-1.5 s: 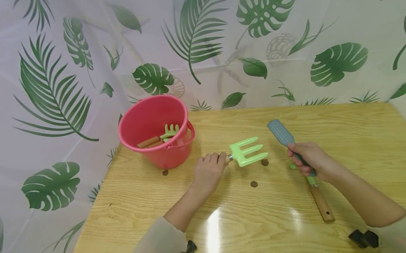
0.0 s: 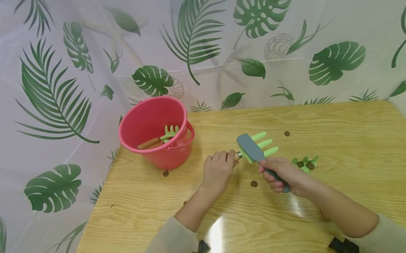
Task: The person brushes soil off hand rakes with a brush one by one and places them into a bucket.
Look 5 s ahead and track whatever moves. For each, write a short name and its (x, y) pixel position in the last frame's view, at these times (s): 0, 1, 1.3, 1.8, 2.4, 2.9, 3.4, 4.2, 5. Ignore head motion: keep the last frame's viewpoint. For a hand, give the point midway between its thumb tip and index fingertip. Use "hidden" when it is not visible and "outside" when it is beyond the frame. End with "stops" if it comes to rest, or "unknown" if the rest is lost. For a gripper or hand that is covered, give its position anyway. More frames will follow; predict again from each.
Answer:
gray-blue scrub brush: (262, 161) (289, 146) (290, 144) (287, 142) (271, 149) (263, 157) (269, 154) (289, 147) (291, 144)
right hand: (261, 164) (285, 149) (285, 147) (283, 145) (269, 154) (263, 161) (267, 158) (285, 150) (287, 148)

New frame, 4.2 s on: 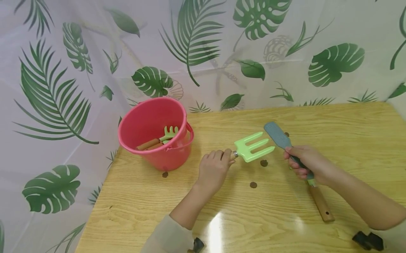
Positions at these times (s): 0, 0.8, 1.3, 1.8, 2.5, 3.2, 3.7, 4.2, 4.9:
green three-pronged garden fork with wooden handle: (238, 153) (238, 154) (239, 154) (243, 154) (244, 153) (238, 155) (234, 151) (226, 138) (205, 124)
gray-blue scrub brush: (288, 148) (290, 145) (272, 149) (263, 157) (267, 159) (284, 151) (301, 144) (309, 147) (320, 146)
left hand: (236, 154) (235, 154) (236, 153) (240, 152) (239, 153) (235, 155) (230, 151) (222, 140) (203, 130)
right hand: (284, 151) (286, 149) (271, 154) (262, 161) (266, 162) (281, 155) (296, 148) (303, 151) (315, 150)

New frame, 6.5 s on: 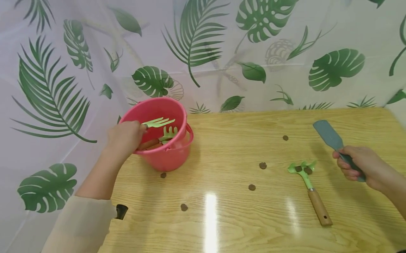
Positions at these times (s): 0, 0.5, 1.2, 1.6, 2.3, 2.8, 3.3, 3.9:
green three-pronged garden fork with wooden handle: (147, 126) (152, 138) (157, 139) stops
gray-blue scrub brush: (339, 149) (339, 152) (343, 152) (345, 151) (350, 154) (358, 156) (358, 160) (357, 166)
left hand: (153, 134) (156, 140) (162, 127) (169, 121) (193, 123) (217, 134) (233, 145) (252, 160)
right hand: (331, 151) (330, 154) (334, 154) (336, 153) (341, 156) (347, 158) (348, 161) (346, 168)

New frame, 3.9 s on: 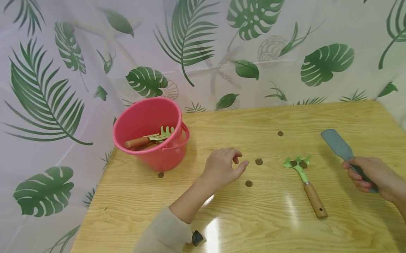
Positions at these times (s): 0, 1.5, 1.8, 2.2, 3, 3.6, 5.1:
gray-blue scrub brush: (349, 159) (350, 159) (351, 159) (350, 160) (354, 160) (352, 159) (315, 151)
small green hand rake with wooden handle: (306, 183) (306, 183) (307, 184) (305, 182) (298, 179) (293, 176) (264, 166)
left hand: (247, 157) (298, 184) (307, 188) (307, 189) unknown
right hand: (339, 161) (340, 161) (340, 161) (340, 162) (343, 162) (342, 160) (310, 155)

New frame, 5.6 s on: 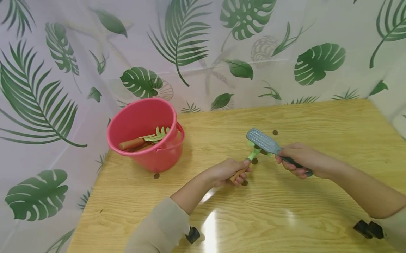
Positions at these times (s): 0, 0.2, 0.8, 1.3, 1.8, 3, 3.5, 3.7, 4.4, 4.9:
gray-blue scrub brush: (278, 151) (272, 151) (264, 152) (266, 157) (273, 165) (270, 162) (258, 152) (257, 152) (262, 158) (272, 166)
small green hand rake with wooden handle: (248, 161) (247, 159) (244, 159) (243, 162) (235, 159) (231, 156) (236, 158) (235, 159) (232, 157) (229, 155)
left hand: (252, 165) (251, 164) (248, 164) (246, 166) (239, 162) (236, 161) (240, 164) (240, 164) (238, 162) (235, 161)
right hand: (278, 155) (273, 155) (266, 157) (268, 161) (274, 168) (270, 164) (261, 157) (259, 157) (264, 162) (274, 169)

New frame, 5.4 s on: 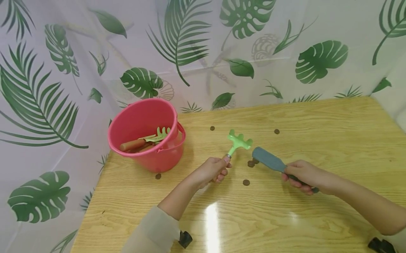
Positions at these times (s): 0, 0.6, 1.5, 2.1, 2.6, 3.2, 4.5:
gray-blue scrub brush: (284, 169) (275, 163) (260, 164) (262, 158) (262, 156) (264, 153) (269, 154)
small green hand rake with wooden handle: (228, 156) (230, 157) (238, 163) stops
left hand: (235, 160) (236, 162) (243, 168) stops
right hand: (284, 172) (277, 168) (265, 167) (265, 162) (267, 161) (271, 159) (270, 158)

